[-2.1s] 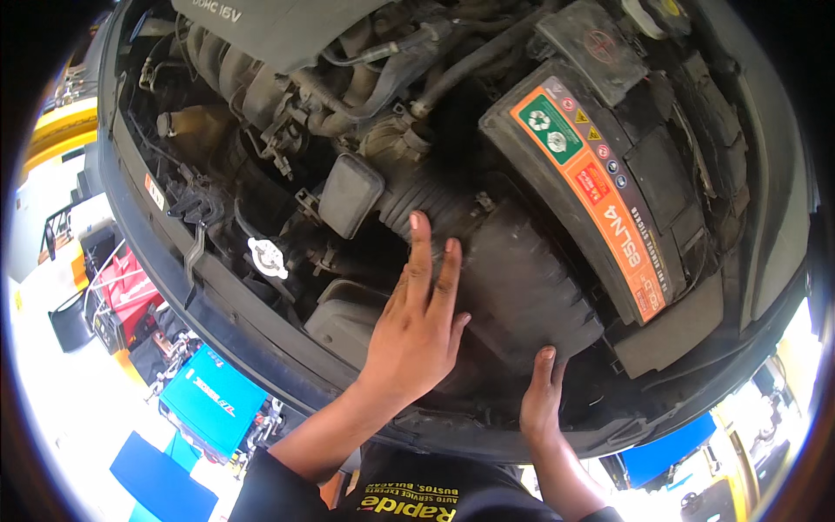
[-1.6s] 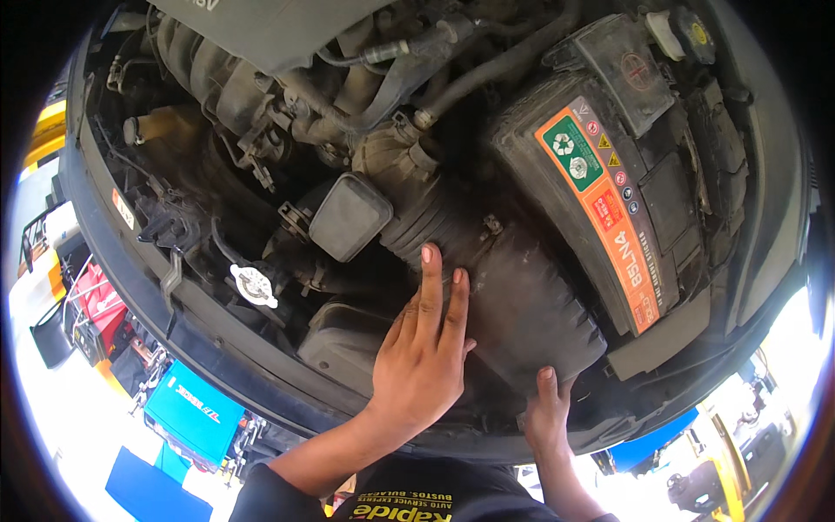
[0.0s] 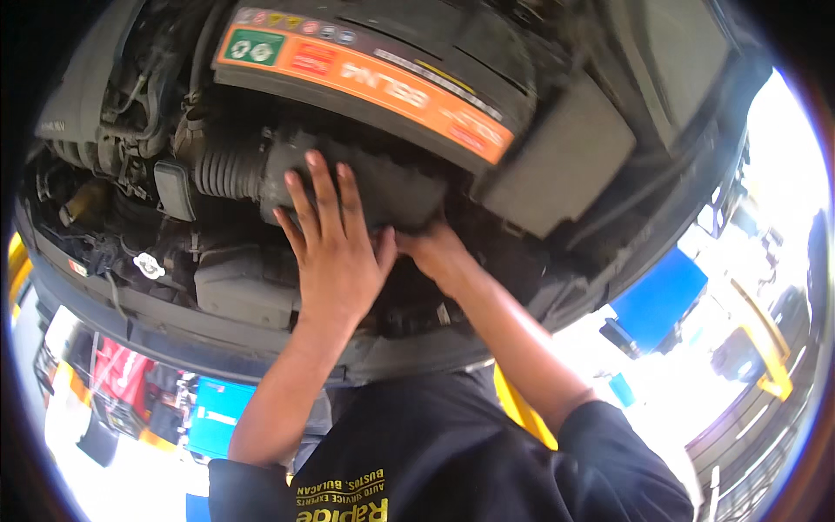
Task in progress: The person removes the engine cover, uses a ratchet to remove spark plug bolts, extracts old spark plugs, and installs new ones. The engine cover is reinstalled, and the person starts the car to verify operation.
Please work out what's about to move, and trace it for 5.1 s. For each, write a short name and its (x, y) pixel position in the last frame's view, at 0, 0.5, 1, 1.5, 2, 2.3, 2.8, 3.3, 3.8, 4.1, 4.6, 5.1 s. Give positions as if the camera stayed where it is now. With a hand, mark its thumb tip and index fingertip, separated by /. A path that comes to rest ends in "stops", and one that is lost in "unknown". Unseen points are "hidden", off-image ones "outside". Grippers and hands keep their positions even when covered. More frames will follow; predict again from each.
left hand: (374, 235)/(339, 171) (389, 176)/(350, 117) (411, 146)/(380, 122) (395, 125)/(360, 103) (386, 126)/(356, 104) (386, 127)/(356, 102) (397, 144)/(375, 112) (410, 169)/(405, 136) (413, 173)/(409, 137) (399, 204)/(366, 149) (184, 178)/(185, 161) (251, 383)/(247, 366)
right hand: (382, 228)/(404, 188) (395, 189)/(412, 185) (383, 192)/(377, 193) (346, 175)/(350, 172) (356, 182)/(347, 184) (357, 177)/(345, 177) (371, 191)/(359, 189) (403, 228)/(406, 234) (421, 215)/(422, 212) (496, 259)/(481, 239) (543, 316)/(537, 296) (524, 350)/(521, 330)

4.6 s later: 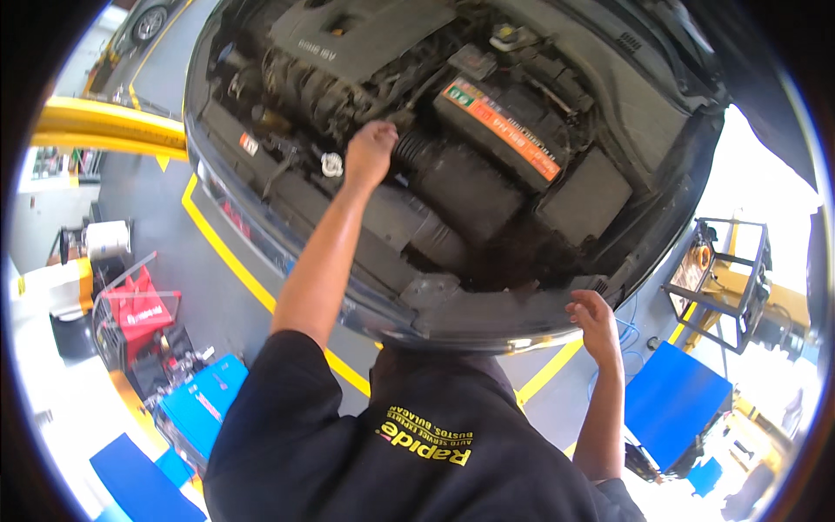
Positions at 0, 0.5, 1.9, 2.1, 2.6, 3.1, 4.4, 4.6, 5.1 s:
red-edged gray rag: hidden hidden hidden hidden hidden (192, 490) (199, 496) (177, 469) (126, 317)
left hand: (393, 136)/(393, 132) (325, 305)/(327, 295) (422, 495)/(425, 484) (411, 514)/(417, 502) (357, 494)/(363, 481) (287, 464)/(292, 455) (219, 485)/(225, 485) (208, 457)/(216, 461) (169, 314)/(177, 313)
right hand: (577, 305)/(572, 293) (561, 338)/(559, 326) (508, 381)/(504, 371) (518, 374)/(514, 364) (454, 350)/(454, 340) (239, 340)/(249, 334) (206, 492)/(208, 492) (203, 479)/(206, 479) (178, 326)/(179, 321)

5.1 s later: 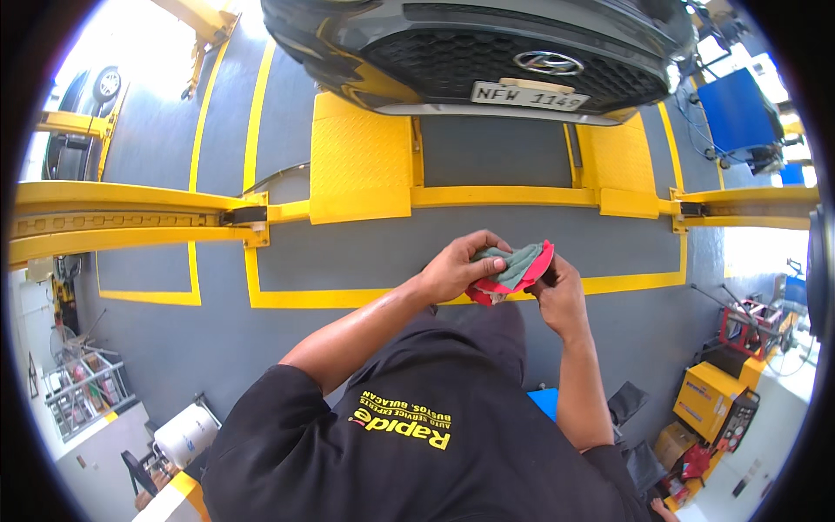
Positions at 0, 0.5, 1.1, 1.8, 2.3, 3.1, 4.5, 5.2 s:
red-edged gray rag: (511, 271) outside hidden outside outside outside outside outside
left hand: (507, 261)/(509, 254) (446, 53)/(448, 61) outside outside outside outside outside outside
right hand: (528, 276)/(525, 262) (474, 69)/(470, 67) outside outside outside outside outside outside

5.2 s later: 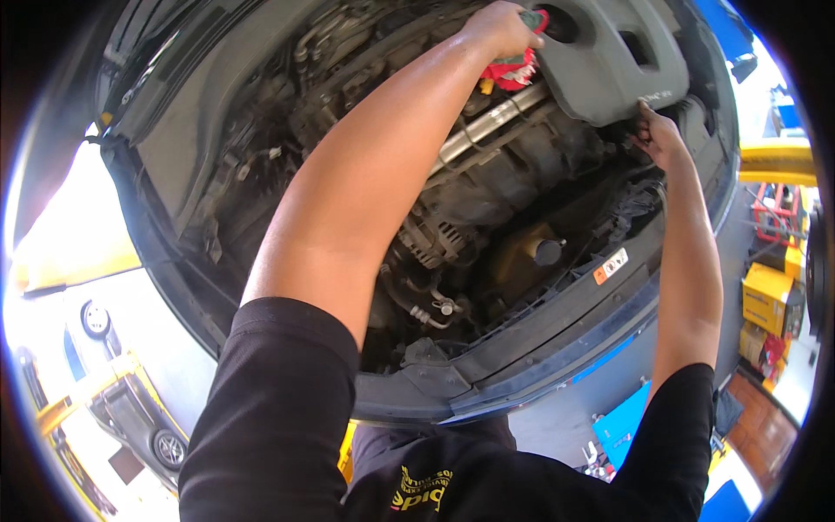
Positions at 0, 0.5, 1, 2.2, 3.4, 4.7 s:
gray plastic engine cover: (611, 52) (558, 22) stops
red-edged gray rag: (518, 55) (223, 228) (283, 298) (323, 256) (311, 250) (278, 272)
spark plug: (501, 77) (482, 60) (363, 57) (485, 118) (360, 162) (269, 233)
black ignition coil: hidden (362, 86) (358, 79) (426, 99) hidden hidden
left hand: (539, 40)/(528, 31) (183, 216)/(201, 193) (257, 290)/(278, 261) (306, 242)/(325, 222) (254, 220)/(312, 206) (256, 245)/(276, 228)
right hand: (641, 98)/(639, 112) (473, 67)/(474, 53) (381, 73)/(362, 55) (473, 122)/(477, 88) (354, 144)/(347, 154) (265, 210)/(267, 196)

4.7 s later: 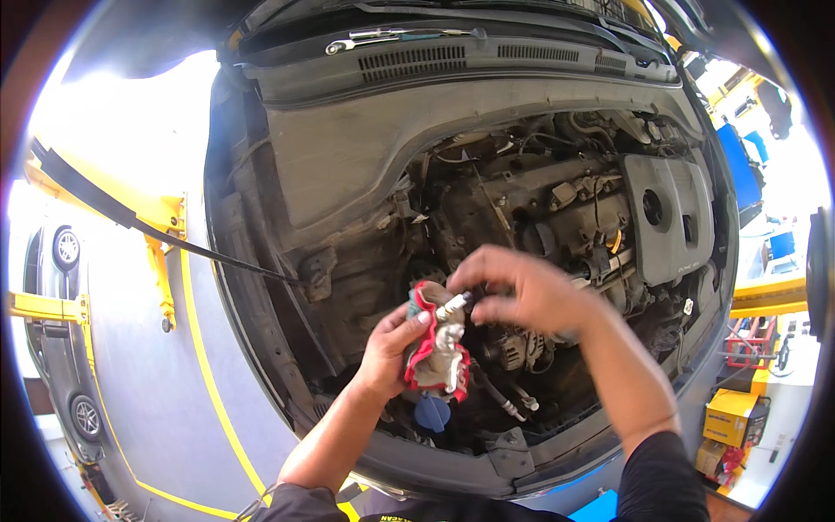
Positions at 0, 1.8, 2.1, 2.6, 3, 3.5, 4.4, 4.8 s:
red-edged gray rag: (436, 346) (452, 345) (484, 337) (511, 236) (457, 217) (441, 294) (442, 292) (456, 273)
spark plug: (451, 308) (478, 328) (496, 326) (537, 232) (541, 209) hidden hidden hidden
chrome spark plug socket with extension: (417, 33) (538, 310) (566, 320) (610, 245) (580, 205) (521, 204) (521, 202) hidden
left hand: (424, 312)/(440, 302) (446, 327)/(452, 320) (484, 328)/(480, 315) (520, 211)/(516, 213) (449, 184)/(451, 181) (434, 284)/(434, 275) (438, 281)/(436, 272) (458, 277)/(453, 277)
right hand: (477, 289)/(470, 274) (626, 263)/(623, 251) (623, 309)/(619, 304) (643, 244)/(642, 230) (603, 189)/(610, 183) (542, 187)/(547, 175) (532, 192)/(545, 183) (561, 177)/(560, 166)

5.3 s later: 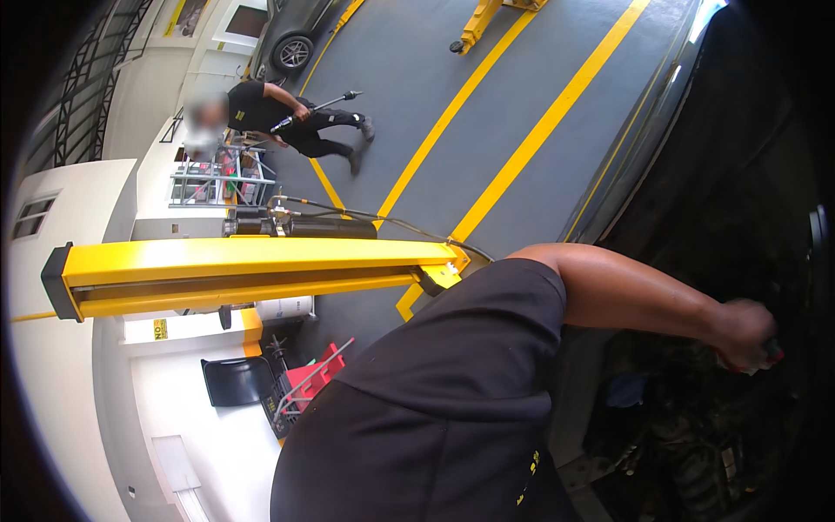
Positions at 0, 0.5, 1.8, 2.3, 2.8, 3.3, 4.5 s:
red-edged gray rag: (763, 358) (766, 359) (797, 331) (800, 327) (800, 317) (793, 330) (789, 345)
chrome spark plug socket with extension: hidden hidden (796, 361) (798, 353) (800, 345) (798, 357) (791, 382)

